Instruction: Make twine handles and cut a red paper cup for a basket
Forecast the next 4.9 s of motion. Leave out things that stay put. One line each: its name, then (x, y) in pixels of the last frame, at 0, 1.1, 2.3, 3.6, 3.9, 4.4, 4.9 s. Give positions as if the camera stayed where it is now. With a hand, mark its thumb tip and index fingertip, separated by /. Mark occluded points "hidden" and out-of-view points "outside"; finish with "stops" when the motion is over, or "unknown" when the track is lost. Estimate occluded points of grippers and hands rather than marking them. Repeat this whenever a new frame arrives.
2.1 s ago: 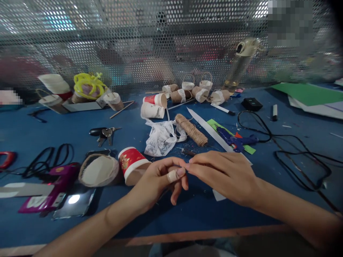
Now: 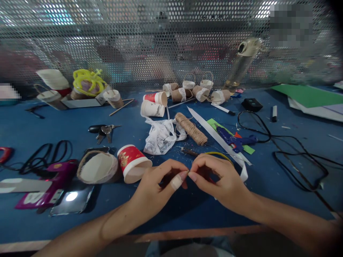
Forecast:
short piece of twine: (188, 172) (188, 173) (185, 165) (181, 162) stops
blue hot glue gun: (233, 140) (233, 140) (232, 139) (232, 162) (232, 167) (231, 169) (232, 171)
left hand: (186, 174)/(187, 176) (182, 174)/(185, 173) (181, 166)/(181, 168) (179, 163)/(177, 168) stops
right hand: (189, 176)/(194, 180) (189, 176)/(193, 179) (244, 143)/(232, 135) (217, 164)/(225, 174) (215, 173)/(226, 178) (215, 173)/(226, 179) (217, 177)/(229, 179)

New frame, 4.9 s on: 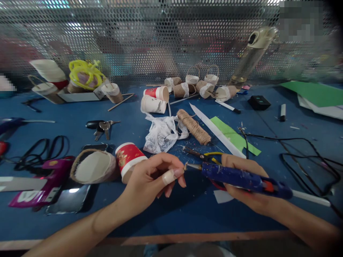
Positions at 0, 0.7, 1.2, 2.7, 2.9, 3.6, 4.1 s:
short piece of twine: (185, 167) (185, 167) (185, 170) (190, 174) (190, 174) (193, 177) (193, 178)
blue hot glue gun: (242, 178) (244, 149) (241, 142) (244, 145) stops
left hand: (182, 168)/(180, 173) (180, 169)/(178, 173) (180, 172)/(179, 176) (185, 177)/(185, 180) (185, 180)/(185, 182) (184, 181)/(191, 181) (183, 181)/(193, 180)
right hand: (223, 182)/(236, 185) (240, 152)/(240, 149) (254, 142)/(244, 138) (205, 181)/(190, 181) (204, 181)/(192, 182) (203, 180)/(193, 183) (198, 175)/(193, 180)

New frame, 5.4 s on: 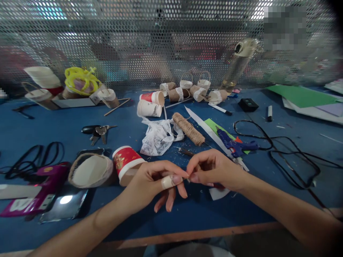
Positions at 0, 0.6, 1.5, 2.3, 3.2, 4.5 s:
short piece of twine: (186, 179) (186, 181) (186, 184) (186, 185) (188, 191) (180, 174)
left hand: (181, 178)/(187, 178) (182, 178)/(187, 180) (183, 181)/(188, 181) (181, 179)/(187, 180) (183, 186)/(185, 183) (180, 176)/(173, 171)
right hand: (189, 183)/(187, 178) (189, 191)/(189, 179) (190, 196)/(189, 185) (190, 188)/(187, 184) (194, 194)/(188, 193) (187, 190)/(181, 169)

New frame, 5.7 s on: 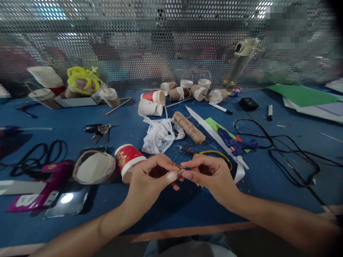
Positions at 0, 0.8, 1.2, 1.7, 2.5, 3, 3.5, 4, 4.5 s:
short piece of twine: (181, 169) (186, 171) (184, 170) (186, 173) (171, 193) (171, 197) (185, 176) stops
left hand: (183, 174)/(177, 174) (187, 174)/(187, 180) (185, 175)/(185, 177) (190, 177)/(189, 182) (187, 177)/(190, 189) (188, 182)/(185, 189) (185, 178)/(186, 181) (190, 179)/(186, 193) (187, 178)/(182, 184)
right hand: (183, 176)/(182, 168) (190, 169)/(187, 166) (189, 169)/(186, 168) (191, 171)/(188, 169) (191, 175)/(188, 174) (189, 181)/(186, 175) (188, 176)/(185, 172) (187, 178)/(183, 177) (186, 177)/(181, 169)

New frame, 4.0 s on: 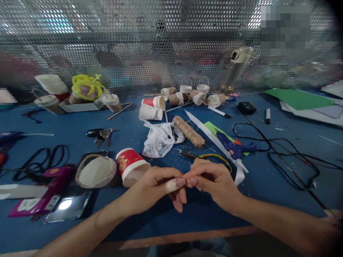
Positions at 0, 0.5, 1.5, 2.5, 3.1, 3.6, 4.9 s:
short piece of twine: (183, 179) (183, 177) (159, 185) (162, 192) (166, 196) (183, 196) (175, 157)
left hand: (189, 182)/(185, 196) (186, 181)/(182, 187) (181, 167)/(177, 171) (180, 167)/(180, 175) (180, 165)/(179, 171) (176, 160)/(174, 165) unknown
right hand: (186, 181)/(183, 179) (185, 180)/(180, 172) (185, 179)/(187, 180) (183, 179)/(192, 178) (184, 178)/(188, 180) (191, 167)/(199, 174) (191, 161)/(182, 161)

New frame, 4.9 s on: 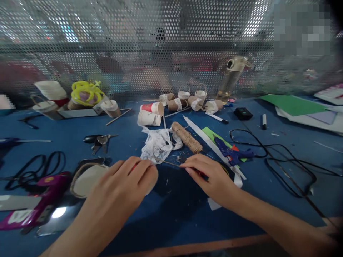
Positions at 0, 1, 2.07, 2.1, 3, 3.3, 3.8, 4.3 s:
red paper cup with gold pattern: hidden (182, 206) (168, 176) (169, 178) (184, 194) (177, 183) (172, 185) (170, 177)
scissors with red and yellow handles: (196, 167) (200, 168) (209, 163) (208, 163) (222, 169) (227, 151) (224, 155) (220, 159)
right hand: (188, 169)/(179, 170) (219, 179)/(205, 171) (199, 168)/(197, 175) (196, 171)/(196, 175) (201, 173)/(205, 173) (210, 155)/(211, 159) (206, 160)/(210, 161) (208, 161)/(205, 167)

